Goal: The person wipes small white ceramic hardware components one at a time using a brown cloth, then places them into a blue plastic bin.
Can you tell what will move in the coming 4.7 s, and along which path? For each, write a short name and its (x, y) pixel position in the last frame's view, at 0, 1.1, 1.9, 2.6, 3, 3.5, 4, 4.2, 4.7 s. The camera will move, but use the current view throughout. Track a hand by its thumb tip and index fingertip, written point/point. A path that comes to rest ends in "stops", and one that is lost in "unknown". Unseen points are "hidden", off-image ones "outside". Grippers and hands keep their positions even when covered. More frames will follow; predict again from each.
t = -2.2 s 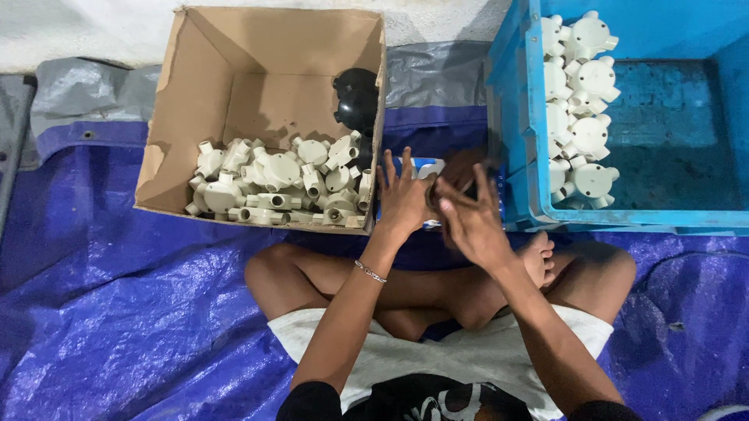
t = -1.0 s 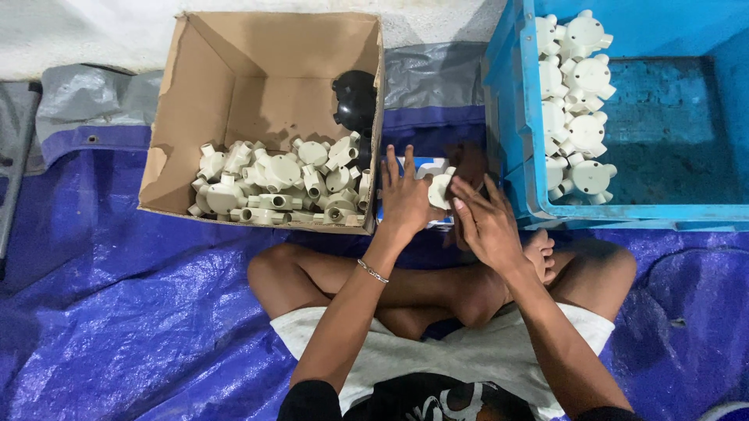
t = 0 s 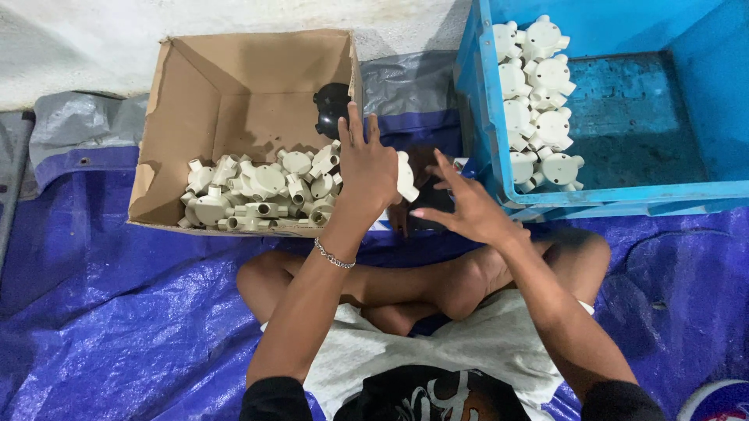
white round junction fitting: (401, 178) (574, 117) (556, 131) (557, 126) (550, 114) (559, 121) stops
handful of white fittings: hidden hidden hidden hidden hidden hidden (258, 168) (244, 173) (225, 176)
left hand: (394, 197)/(381, 164) (564, 130)/(575, 88) (552, 125)/(552, 106) (563, 105)/(561, 89) (508, 83)/(523, 69) (333, 123)/(338, 108) (247, 155)/(246, 158) (236, 166)/(228, 166) (220, 180)/(224, 184)
right hand: (417, 218)/(435, 152) (587, 132)/(611, 83) (565, 141)/(580, 105) (558, 140)/(588, 98) (529, 113)/(547, 72) (344, 121)/(338, 105) (262, 155)/(268, 152) (240, 154)/(242, 146) (221, 158)/(215, 147)

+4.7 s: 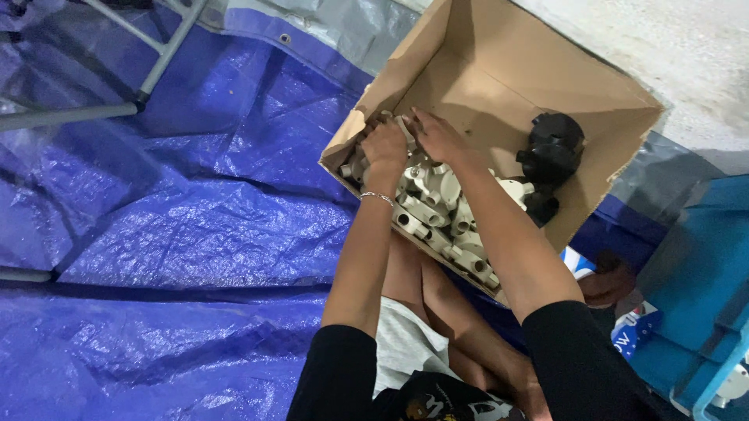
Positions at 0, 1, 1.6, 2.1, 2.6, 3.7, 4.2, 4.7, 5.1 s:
white round junction fitting: hidden hidden hidden hidden (528, 228) (582, 280) (582, 278) (586, 282) (577, 283)
brown cloth: (605, 284) (605, 284) (605, 284) (605, 284) (605, 284) (566, 296) (598, 322) (648, 347) (607, 320)
handful of white fittings: (407, 143) (438, 157) (503, 184) (501, 194) (511, 198) (508, 190) stops
left hand: (391, 132)/(391, 137) (425, 124)/(404, 121) (524, 160)/(477, 149) (494, 243)/(474, 205) (512, 257)/(507, 225) (569, 287)/(569, 255) (569, 302)/(572, 251) (574, 302)/(584, 255) (574, 297)/(579, 256)
right hand: (418, 127)/(415, 107) (434, 143)/(449, 141) (502, 141)/(510, 145) (504, 232)/(517, 185) (518, 252)/(518, 218) (595, 276)/(608, 252) (643, 308)/(637, 293) (684, 328)/(691, 318) (604, 295)/(608, 285)

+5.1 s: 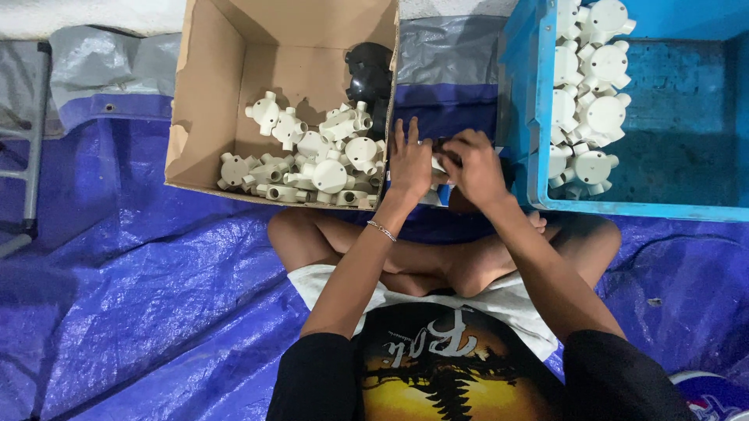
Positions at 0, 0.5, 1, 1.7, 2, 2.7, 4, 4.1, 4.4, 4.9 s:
brown cloth: (462, 175) (467, 170) (471, 173) (467, 175) (466, 174) (466, 174) (462, 170) (461, 168) (460, 168) (479, 167)
left hand: (442, 176)/(427, 142) (449, 181)/(433, 145) (436, 184)/(438, 148) (430, 179)/(437, 148) (432, 177)/(439, 147) (433, 184)/(439, 145) (426, 154)/(427, 151) (426, 154)/(429, 151) (437, 157)/(431, 153) (450, 186)/(425, 166)
right hand: (445, 157)/(441, 148) (451, 158)/(451, 152) (464, 159)/(461, 155) (448, 172)/(444, 149) (450, 168)/(444, 149) (448, 175)/(443, 157) (445, 148)/(449, 123) (442, 151)/(446, 130) (443, 152)/(453, 123) (470, 153)/(478, 131)

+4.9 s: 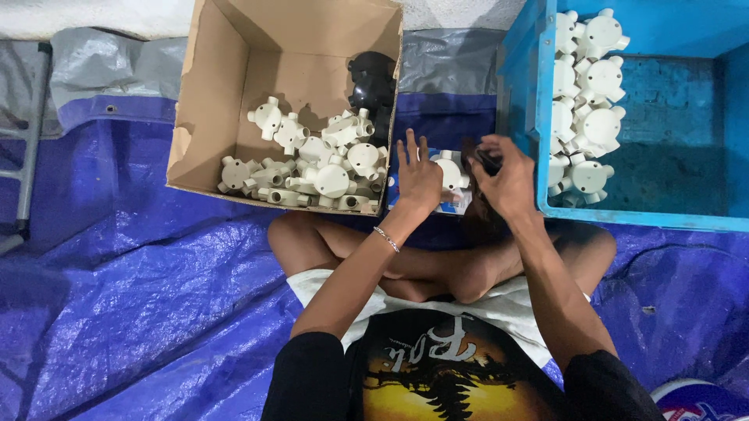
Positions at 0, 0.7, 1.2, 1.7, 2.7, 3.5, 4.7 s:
brown cloth: (481, 175) (457, 168) (456, 176) (456, 175) (459, 178) (463, 176) (469, 159)
left hand: (451, 193)/(427, 174) (428, 180)/(429, 163) (438, 179)/(444, 160) (445, 206)/(441, 156) (441, 192)/(435, 152) (438, 183)/(434, 151) (443, 183)/(436, 154)
right hand: (473, 161)/(481, 140) (442, 176)/(436, 167) (444, 188)/(441, 180) (443, 194)/(436, 178) (437, 189)/(433, 176) (444, 186)/(445, 180) (460, 173)/(451, 156)

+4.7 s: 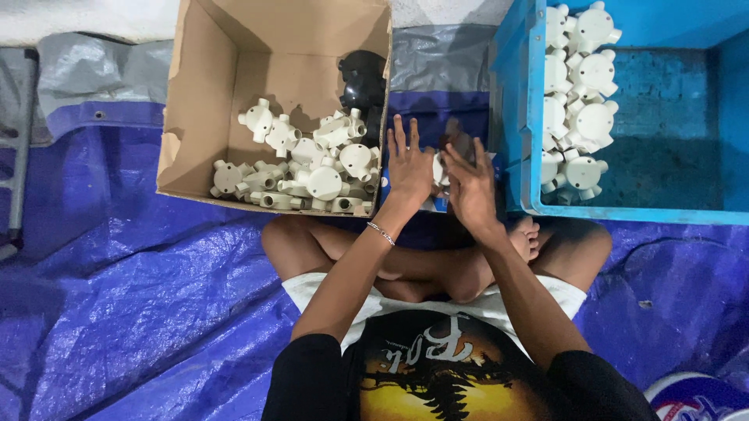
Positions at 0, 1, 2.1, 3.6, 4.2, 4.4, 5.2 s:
brown cloth: (461, 158) (462, 161) (466, 174) (465, 173) (470, 175) (469, 173) (472, 183)
left hand: (436, 182)/(428, 153) (437, 180)/(422, 152) (448, 197)/(422, 153) (459, 193)/(449, 168) (425, 186)/(445, 161) (423, 188)/(440, 159) (437, 203)/(435, 154)
right hand: (452, 171)/(443, 155) (456, 163)/(445, 150) (468, 155)/(463, 143) (474, 158)/(463, 150) (479, 174)/(494, 142) (477, 163)/(483, 143) (465, 168)/(466, 155)

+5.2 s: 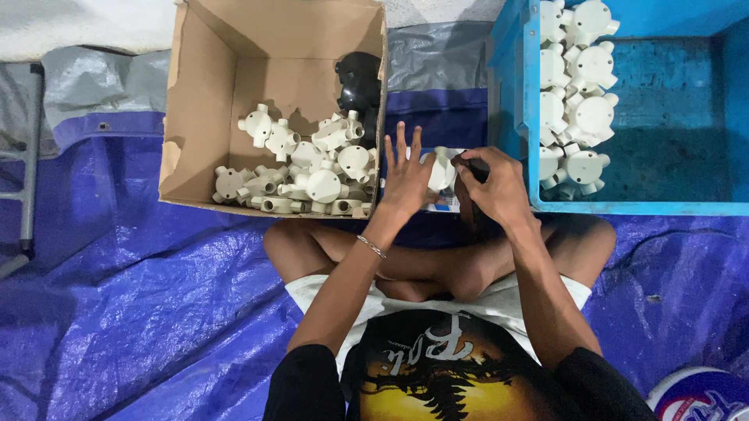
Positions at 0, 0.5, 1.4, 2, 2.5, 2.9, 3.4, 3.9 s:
brown cloth: (470, 181) (472, 185) (461, 182) (459, 185) (452, 172) (453, 171) (447, 169) (446, 166)
left hand: (437, 203)/(433, 154) (443, 202)/(425, 150) (438, 193)/(432, 151) (434, 198)/(434, 152) (434, 193)/(434, 146) (435, 193)/(432, 149) (427, 189)/(434, 153) (428, 190)/(432, 149)
right hand: (463, 166)/(463, 154) (462, 173)/(464, 161) (450, 182)/(447, 171) (448, 180)/(446, 171) (442, 165)/(437, 158) (443, 158)/(442, 154) (434, 179)/(435, 171) (428, 172)/(432, 167)

